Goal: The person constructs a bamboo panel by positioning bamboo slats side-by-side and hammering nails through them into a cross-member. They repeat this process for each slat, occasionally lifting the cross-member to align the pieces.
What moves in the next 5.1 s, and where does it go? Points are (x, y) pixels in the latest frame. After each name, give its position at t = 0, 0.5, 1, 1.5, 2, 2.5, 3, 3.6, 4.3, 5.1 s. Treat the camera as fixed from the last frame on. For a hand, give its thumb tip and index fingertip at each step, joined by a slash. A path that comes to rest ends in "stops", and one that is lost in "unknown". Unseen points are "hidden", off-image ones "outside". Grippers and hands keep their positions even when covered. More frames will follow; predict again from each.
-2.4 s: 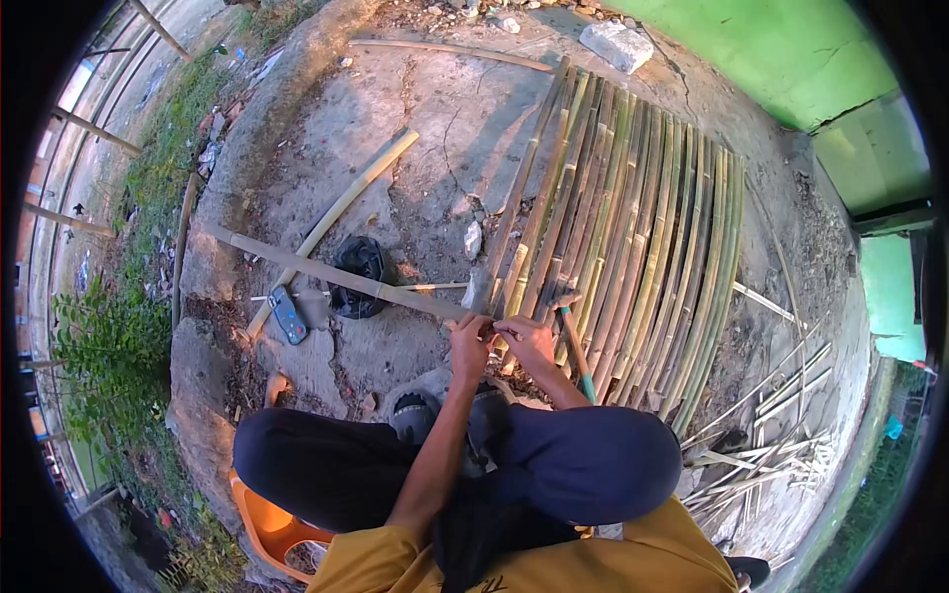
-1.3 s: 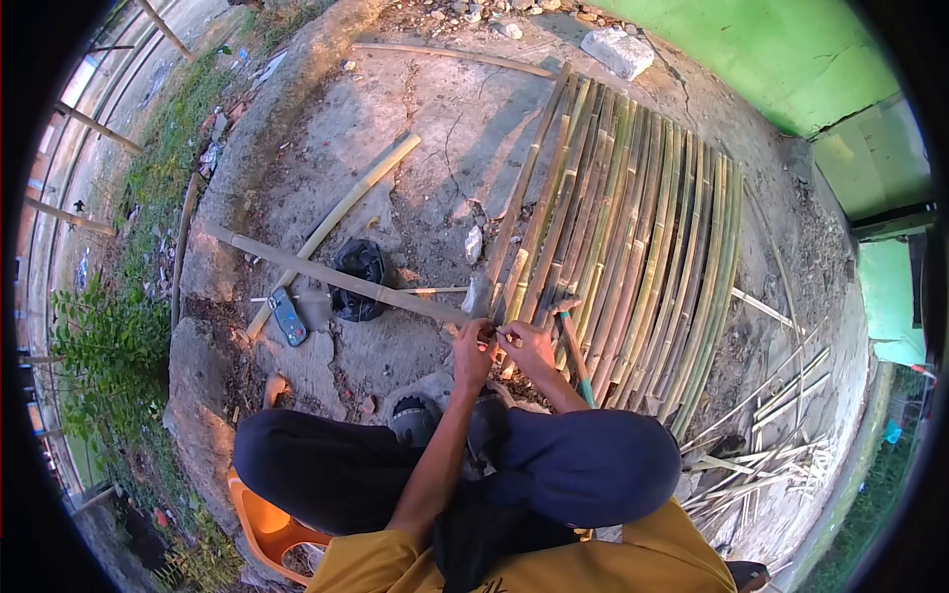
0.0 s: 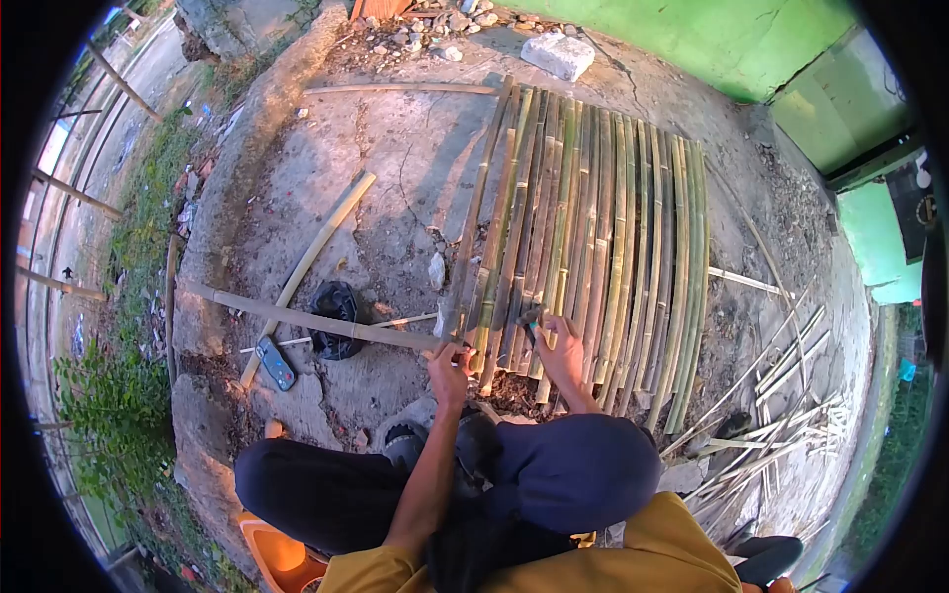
hammer with teal handle: (543, 337) (541, 338) (497, 378) (491, 375) (493, 370) stops
right hand: (541, 330)/(548, 316) (541, 339)/(549, 325) (494, 376)/(495, 358) stops

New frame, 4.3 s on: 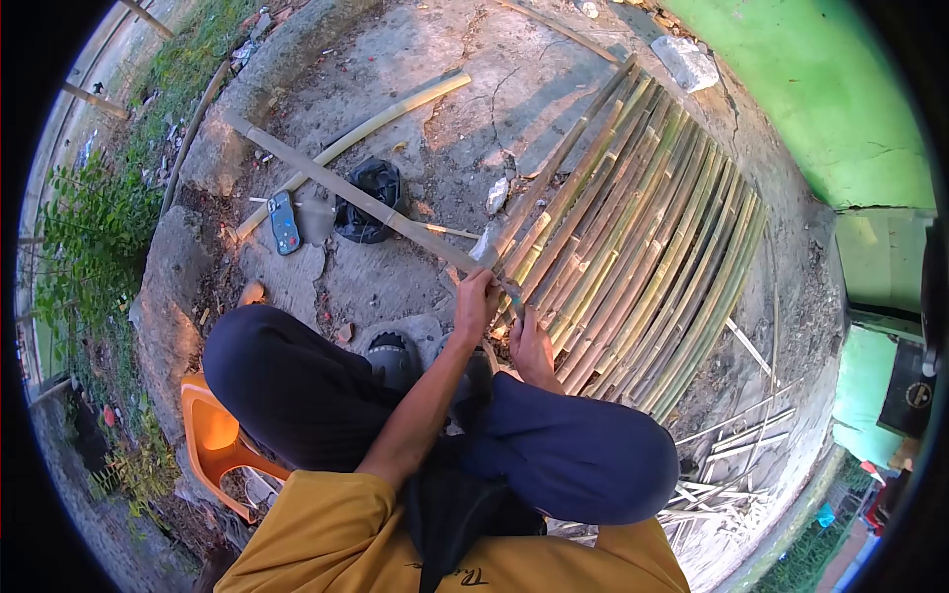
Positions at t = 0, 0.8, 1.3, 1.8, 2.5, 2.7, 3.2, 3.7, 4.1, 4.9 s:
hammer with teal handle: (519, 310) (528, 313) (518, 308) (523, 303) (524, 306) (519, 307) (525, 308) (515, 310) (526, 304) (554, 306)
right hand: (517, 321)/(526, 302) (521, 320)/(531, 306) (515, 319)/(519, 307) (516, 315)/(524, 301) (518, 318)/(528, 302) (515, 318)/(523, 308) (517, 318)/(527, 304) (516, 317)/(525, 305) (517, 313)/(526, 300) (537, 314)/(555, 295)

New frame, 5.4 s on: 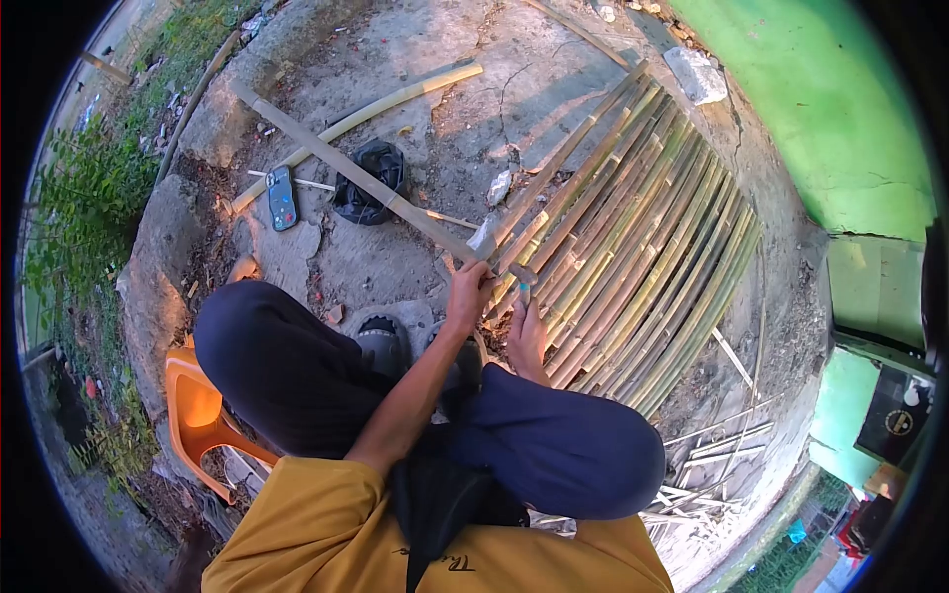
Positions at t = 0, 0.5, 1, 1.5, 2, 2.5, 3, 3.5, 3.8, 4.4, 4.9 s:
hammer with teal handle: (525, 294) (550, 294) (540, 274) (527, 265) (528, 262) (526, 264) (525, 265) (526, 265) (528, 267) (520, 299) (512, 294)
left hand: (498, 277)/(487, 274) (497, 275)/(495, 267) (476, 284)/(471, 289) (480, 281)/(476, 283) (485, 275)/(477, 285) stops
right hand: (516, 300)/(519, 299) (543, 292)/(546, 299) (522, 268)/(533, 271) (503, 264)/(521, 263) (501, 266)/(520, 263) (500, 267)/(519, 266) (499, 268)/(518, 266) (499, 269)/(518, 268) (514, 266)/(522, 270) (515, 304)/(522, 291) (511, 305)/(518, 294)

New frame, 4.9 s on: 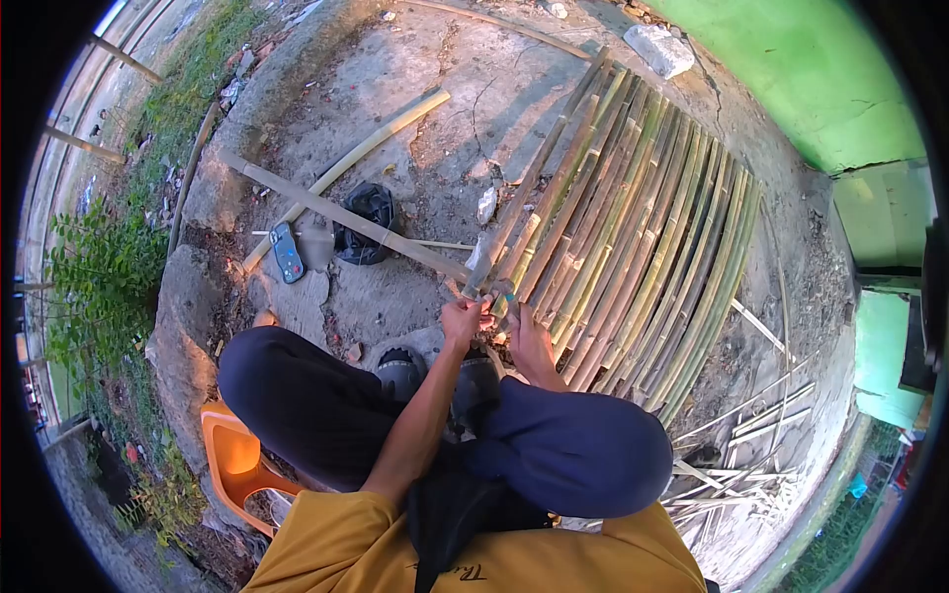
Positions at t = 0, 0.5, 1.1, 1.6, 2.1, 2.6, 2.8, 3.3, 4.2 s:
hammer with teal handle: (513, 305) (524, 303) (510, 308) (539, 296) (543, 292) (526, 282) (515, 274) stops
brown bamboo slat: (534, 169) (530, 175) (528, 174) (535, 171) (541, 175) (552, 155) (554, 148) (549, 147) (560, 141)
left hand: (486, 291)/(483, 303) (486, 291)/(484, 302) (486, 292)/(484, 303) (481, 300)/(469, 297) (493, 298)/(488, 292) (496, 296)/(483, 287) (495, 297)/(484, 287) (489, 294)/(487, 286) (497, 290)/(497, 280)
right hand: (513, 316)/(519, 304) (517, 311)/(524, 303) (513, 316)/(516, 311) (538, 296)/(534, 294) (534, 287)/(537, 286) (509, 286)/(524, 271) (501, 288)/(516, 273) (503, 287)/(516, 275) (505, 281)/(519, 265)

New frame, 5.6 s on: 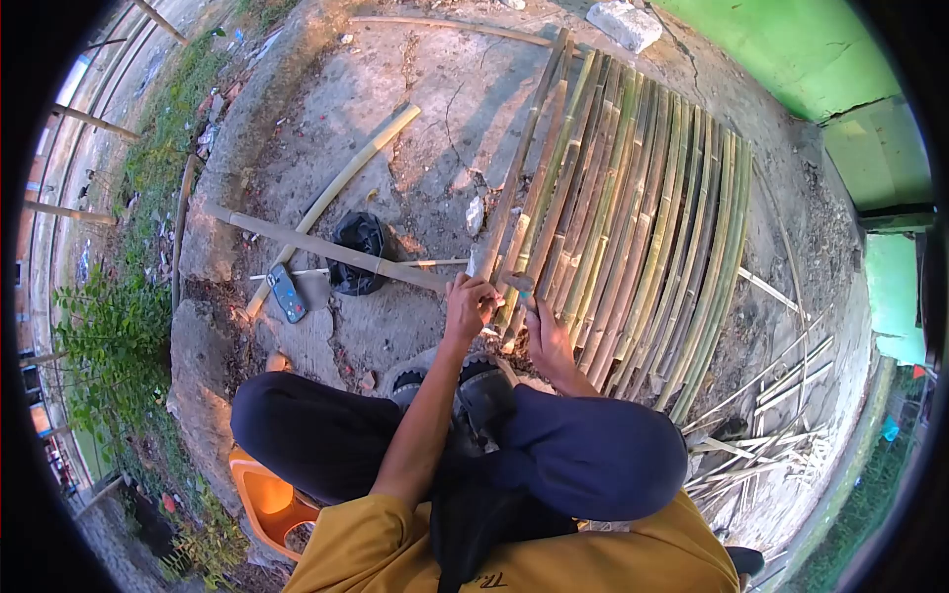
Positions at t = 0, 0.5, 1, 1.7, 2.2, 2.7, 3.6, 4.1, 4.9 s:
right hand: (528, 313)/(532, 298) (519, 320)/(523, 308) (523, 321)/(526, 313) (519, 320)/(525, 311) (524, 321)/(532, 312) (520, 320)/(526, 315) (524, 320)/(533, 313) (516, 321)/(525, 317) (519, 322)/(525, 314)

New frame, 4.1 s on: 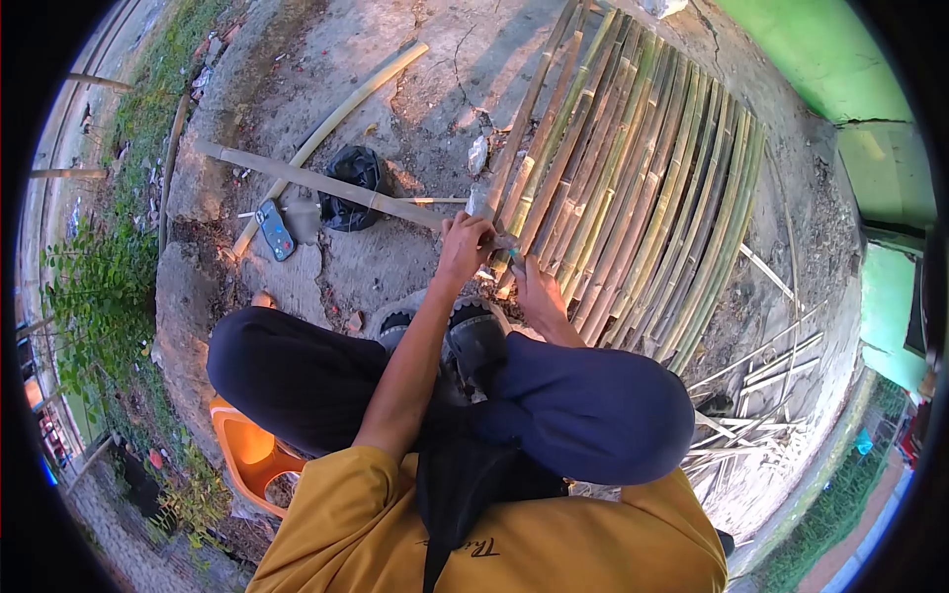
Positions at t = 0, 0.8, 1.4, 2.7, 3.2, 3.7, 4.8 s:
hammer with teal handle: (515, 258) (520, 258) (521, 257) (528, 244) (538, 261) (521, 249) (519, 249)
left hand: (497, 238)/(489, 231) (491, 250)/(488, 229) (491, 248)/(480, 229) (490, 248)/(474, 224) stops

